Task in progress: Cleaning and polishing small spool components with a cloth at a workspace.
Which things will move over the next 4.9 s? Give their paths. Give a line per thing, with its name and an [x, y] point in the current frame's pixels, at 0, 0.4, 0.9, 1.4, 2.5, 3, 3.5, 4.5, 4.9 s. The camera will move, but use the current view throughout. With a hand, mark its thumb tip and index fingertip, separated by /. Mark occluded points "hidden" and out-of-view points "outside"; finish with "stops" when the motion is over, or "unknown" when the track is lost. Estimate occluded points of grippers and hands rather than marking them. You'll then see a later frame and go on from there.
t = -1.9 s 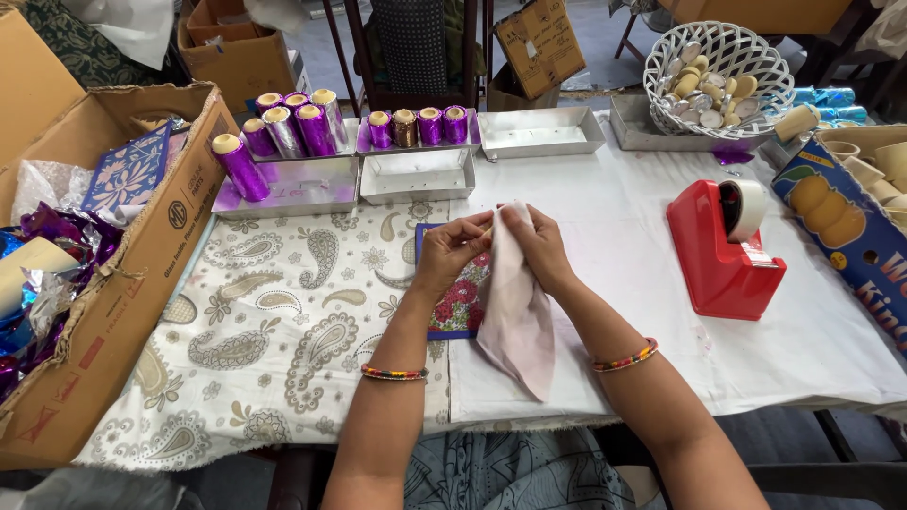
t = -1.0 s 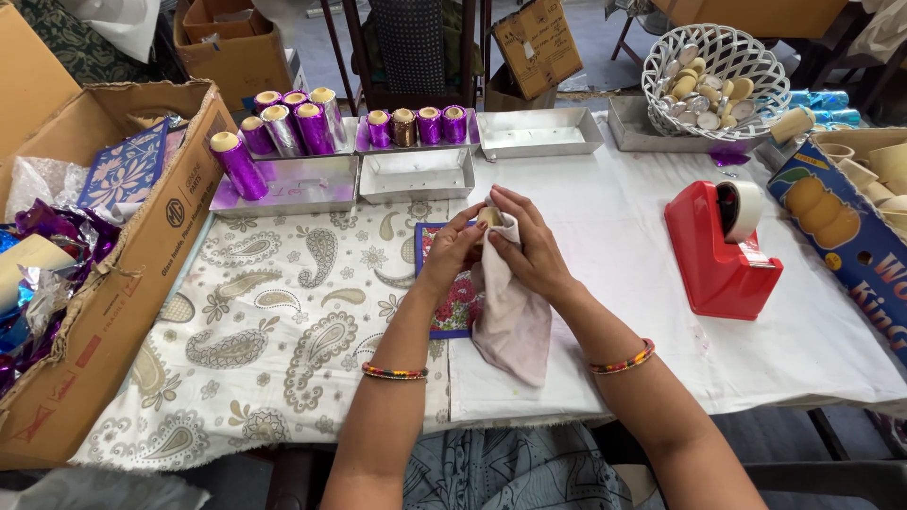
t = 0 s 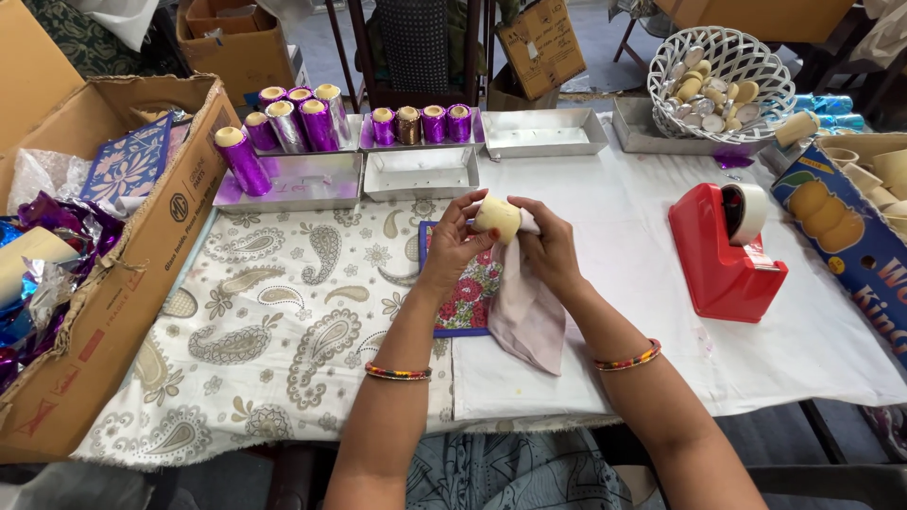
small cream cylindrical spool: [497, 218] [499, 221] [489, 227] [491, 226] [480, 217] [492, 227] [479, 237] [483, 231] [497, 230]
pale pink cloth: [526, 297] [526, 297] [522, 303] [521, 304] [502, 267] [499, 285] [499, 289] [505, 289] [510, 290]
left hand: [498, 232]/[487, 191] [495, 229]/[487, 195] [492, 227]/[487, 200] [502, 235]/[483, 211] [483, 217]/[464, 200] [491, 226]/[484, 204] [471, 213]/[482, 235] [479, 218]/[483, 213] [503, 246]/[494, 222]
right hand: [521, 229]/[512, 198] [520, 230]/[510, 198] [508, 232]/[502, 211] [504, 225]/[494, 217] [524, 205]/[525, 202] [510, 226]/[502, 214] [504, 237]/[512, 233] [514, 233]/[511, 213] [518, 235]/[513, 222]

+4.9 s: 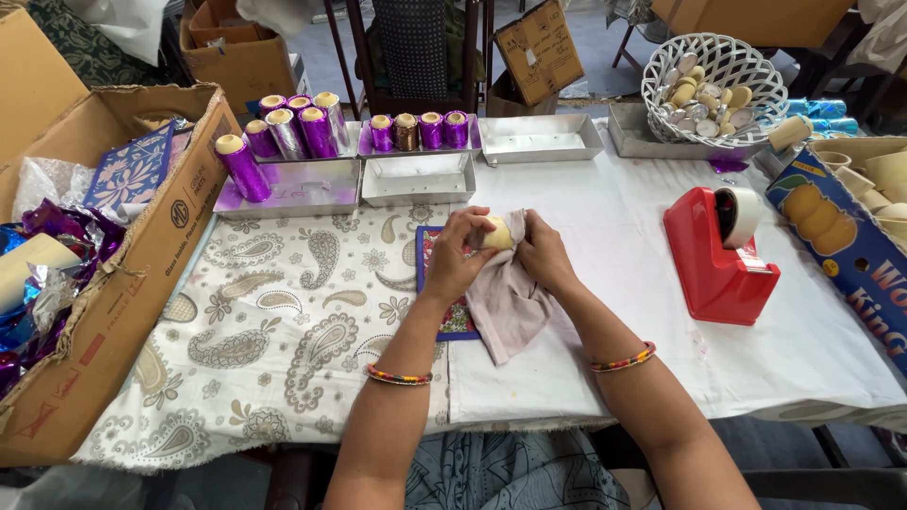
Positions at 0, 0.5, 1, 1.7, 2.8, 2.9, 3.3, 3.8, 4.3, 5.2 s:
small cream cylindrical spool: [493, 234] [471, 222] [465, 233] [481, 220] [463, 244] [463, 243] [461, 241] [459, 237] [482, 234] [475, 246]
pale pink cloth: [507, 293] [499, 290] [499, 276] [501, 280] [494, 281] [494, 281] [495, 278] [491, 287] [502, 294] [502, 303]
left hand: [499, 249]/[490, 226] [463, 212]/[464, 199] [445, 209]/[464, 218] [487, 232]/[469, 205] [453, 216]/[444, 210] [450, 216]/[452, 211] [461, 214]/[463, 222] [439, 213]/[458, 222] [469, 221]/[464, 213] [464, 214]/[470, 231]
right hand: [514, 239]/[509, 225] [505, 242]/[494, 231] [496, 231]/[491, 206] [510, 232]/[500, 221] [472, 265]/[471, 230] [475, 269]/[460, 249] [483, 242]/[484, 222] [492, 246]/[472, 221] [495, 236]/[489, 223] [501, 246]/[485, 225]

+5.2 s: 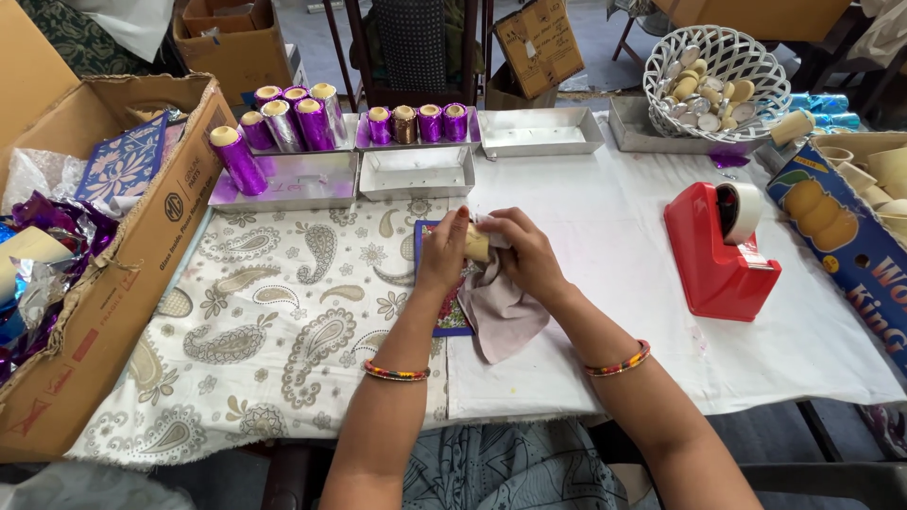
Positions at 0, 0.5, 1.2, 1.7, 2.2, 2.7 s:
small cream cylindrical spool: [475, 242] [476, 244] [483, 228] [489, 225] [471, 214] [460, 230]
left hand: [464, 210]/[469, 227] [465, 212]/[470, 220] [483, 217]/[469, 205] [485, 225]/[481, 199] [480, 220]/[458, 197] [442, 206]/[455, 216]
right hand: [501, 243]/[485, 222] [498, 239]/[481, 220] [503, 235]/[497, 213] [505, 230]/[502, 213] [512, 218]/[505, 203] [497, 257]/[483, 232]

